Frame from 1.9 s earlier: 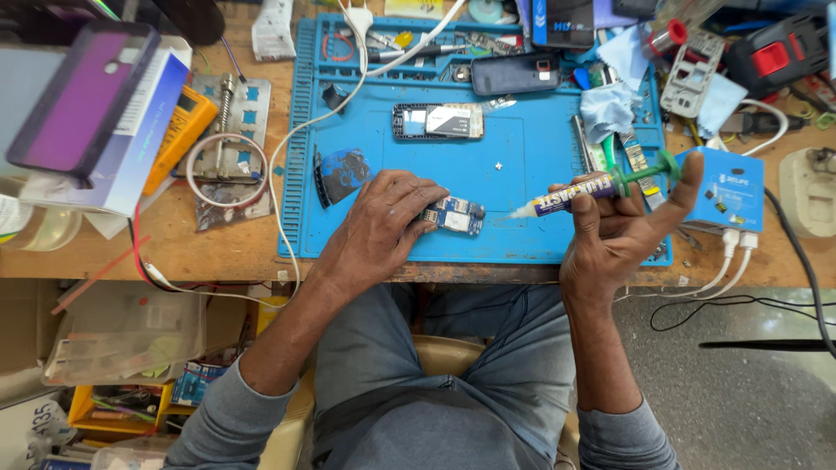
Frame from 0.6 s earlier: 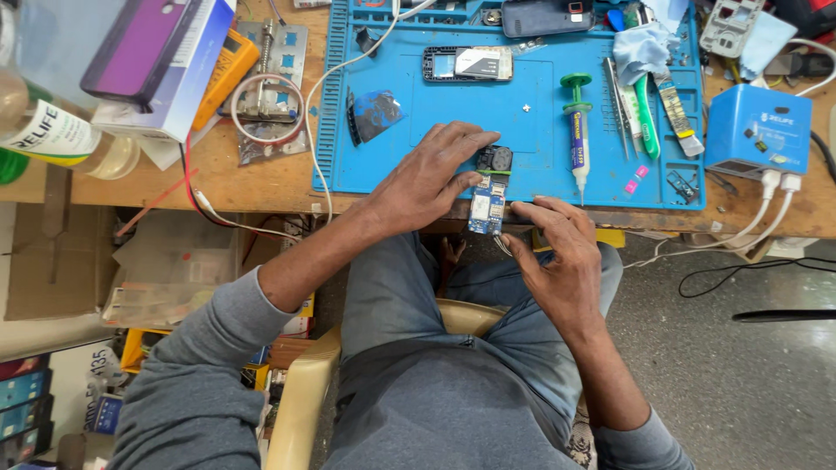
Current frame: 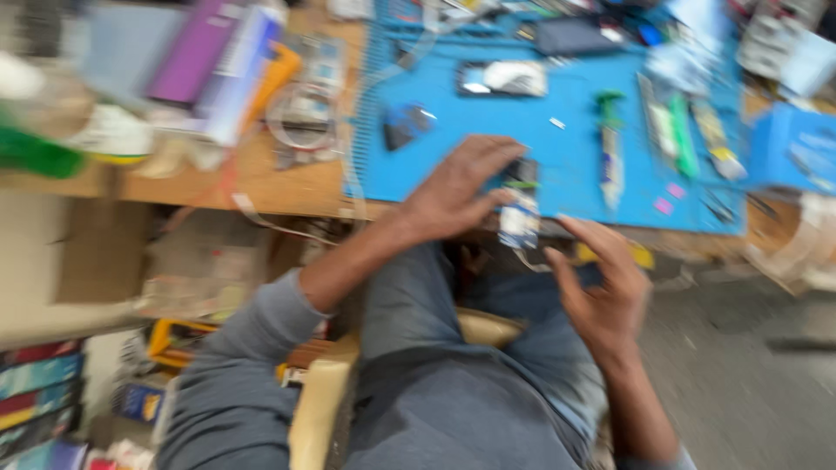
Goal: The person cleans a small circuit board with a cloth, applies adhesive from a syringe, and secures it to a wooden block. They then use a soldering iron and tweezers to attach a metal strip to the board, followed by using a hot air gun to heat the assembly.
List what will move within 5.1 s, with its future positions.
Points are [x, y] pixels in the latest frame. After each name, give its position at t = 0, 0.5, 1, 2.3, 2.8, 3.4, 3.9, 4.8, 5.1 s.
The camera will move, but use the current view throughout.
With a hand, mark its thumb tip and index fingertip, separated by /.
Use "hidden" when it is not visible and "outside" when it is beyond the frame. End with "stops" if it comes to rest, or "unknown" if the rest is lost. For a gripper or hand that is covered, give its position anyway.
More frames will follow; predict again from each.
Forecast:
long rusty flat file: [110, 238] hidden hidden hidden hidden [480, 225] [472, 195] [474, 201] [489, 204]
left hand: [514, 200]/[525, 146] [279, 169]/[274, 154] [177, 196]/[169, 192] [119, 201]/[108, 202] [187, 262]/[178, 256] [415, 226]/[433, 214] [420, 211]/[426, 178] [416, 211]/[428, 180] [421, 215]/[432, 175]
right hand: [556, 253]/[574, 224] [597, 268]/[618, 253] unknown

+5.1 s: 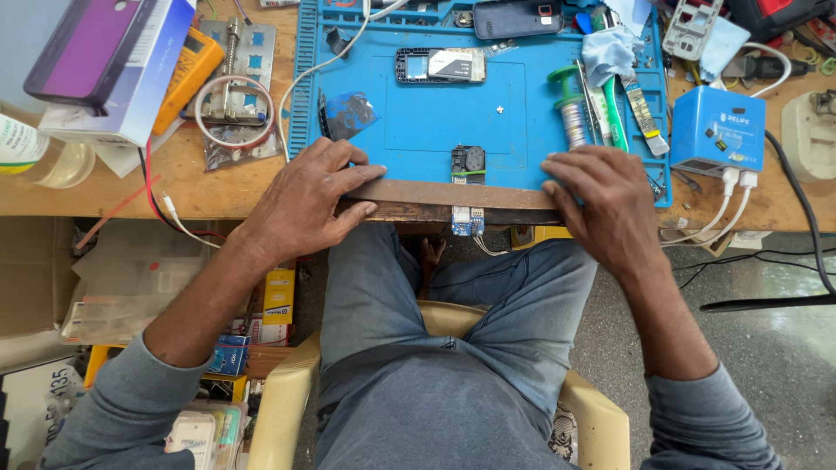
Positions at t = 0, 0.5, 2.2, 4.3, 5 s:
left hand: [372, 211]/[379, 168] [420, 210]/[426, 174] [297, 331]/[287, 324] [379, 233]/[372, 220] [426, 164]/[420, 153]
right hand: [546, 187]/[548, 165] [522, 213]/[523, 186] [590, 406]/[589, 413] outside [723, 242]/[694, 232]

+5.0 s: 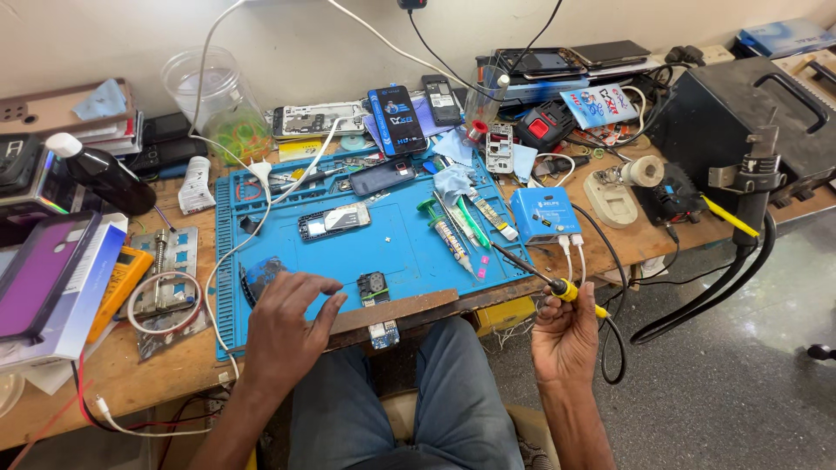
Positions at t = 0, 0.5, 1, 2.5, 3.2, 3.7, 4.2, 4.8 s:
yellow soldering iron: [562, 287] [596, 291] [597, 278] [571, 300] [427, 269] [456, 250] [430, 235] [436, 237]
flat metal blade with yellow band: [494, 218] [494, 218] [494, 218] [335, 244] [328, 260] [340, 261] [384, 273] [379, 264]
left hand: [340, 297]/[334, 289] [308, 279]/[301, 266] [342, 279]/[339, 268] [324, 254]/[328, 242] [324, 265]/[323, 258] [336, 268]/[338, 266] [385, 286]/[381, 287] [386, 289]/[385, 279]
right hand: [592, 287]/[571, 286] [624, 303]/[611, 302] [615, 284]/[616, 276] [588, 304]/[589, 307] [437, 274]/[440, 263] [452, 275]/[454, 258] [400, 272]/[417, 244] [410, 271]/[421, 248]

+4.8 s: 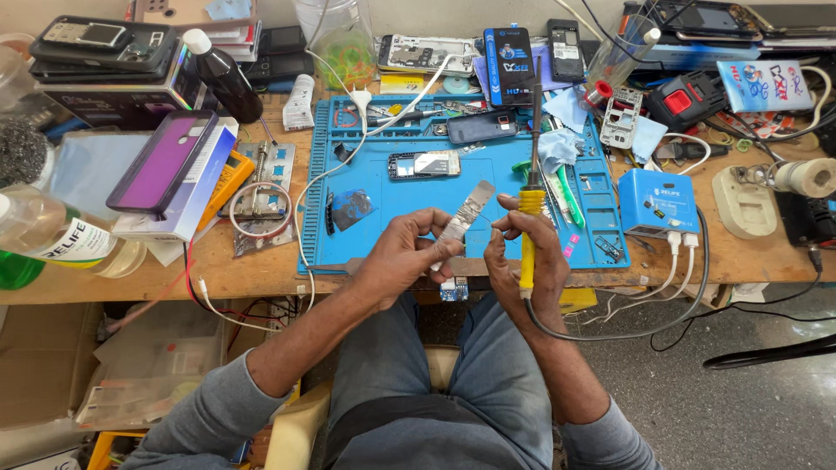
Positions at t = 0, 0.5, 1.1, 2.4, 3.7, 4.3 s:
yellow soldering iron: [532, 202] [544, 205] [526, 229] [504, 224] [510, 222] [567, 221]
flat metal blade with yellow band: [464, 218] [395, 196] [401, 196] stops
left hand: [463, 245]/[462, 234] [383, 203]/[381, 200] [399, 219]/[416, 204] [390, 219]/[416, 202] [389, 220]/[413, 202] [386, 213]/[413, 193]
right hand: [492, 232]/[514, 210] [534, 235]/[538, 207] [539, 237]/[541, 217] [515, 226]/[515, 214] [525, 222]/[523, 211] [597, 220]/[585, 213]

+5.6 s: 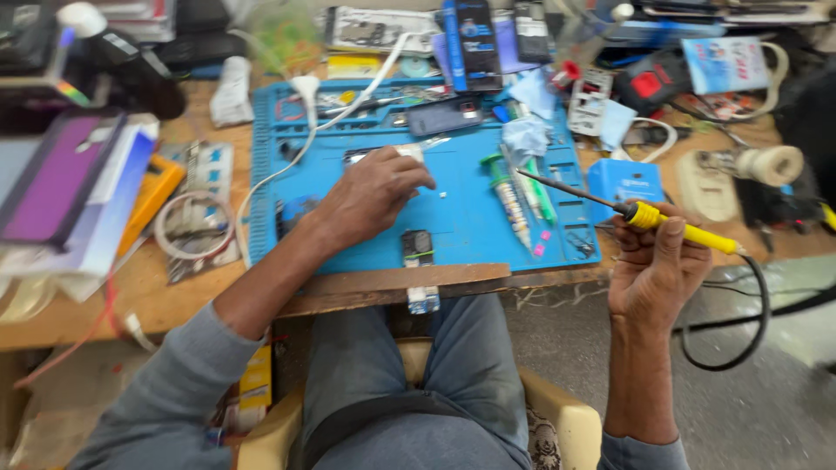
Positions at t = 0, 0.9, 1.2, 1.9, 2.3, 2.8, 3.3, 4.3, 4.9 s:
yellow soldering iron: [640, 215] [714, 254] [707, 249] [707, 254] [570, 231] [522, 178] [541, 181] [626, 218] [596, 207]
metal tweezers: hidden hidden hidden hidden [401, 144] [422, 193] [421, 199] [426, 205] [431, 206]
left hand: [410, 195]/[428, 189] [520, 173]/[510, 173] [520, 175]/[506, 178] [535, 162]/[536, 157] [381, 161]/[383, 147] [404, 202]/[416, 185] [401, 203]/[416, 188] [402, 213]/[416, 204] [408, 214]/[413, 213]
right hand: [681, 221]/[659, 211] [739, 279]/[730, 270] [730, 277]/[721, 269] [737, 277]/[728, 268] [547, 247]/[543, 240] [494, 221]/[501, 193] [507, 219]/[521, 195] [664, 207]/[637, 212] [621, 203]/[618, 196]

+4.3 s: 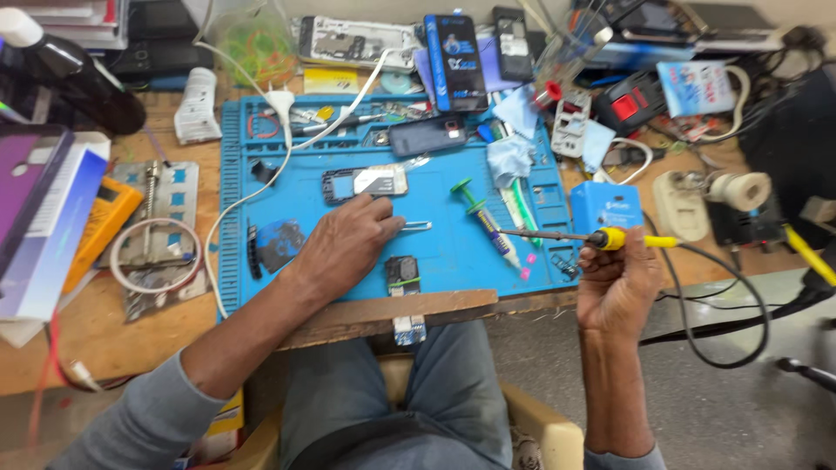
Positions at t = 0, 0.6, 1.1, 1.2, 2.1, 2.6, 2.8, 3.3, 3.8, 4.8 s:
yellow soldering iron: [607, 239] [581, 231] [535, 222] [532, 221] [535, 217] [532, 219] [536, 216] [534, 218] stops
right hand: [643, 229]/[618, 232] [605, 228]/[602, 220] [547, 220]/[552, 218] [545, 218]/[550, 216] [549, 211]/[552, 210] [545, 211]/[548, 211] [552, 211]/[554, 211] [549, 210]/[550, 210] stops

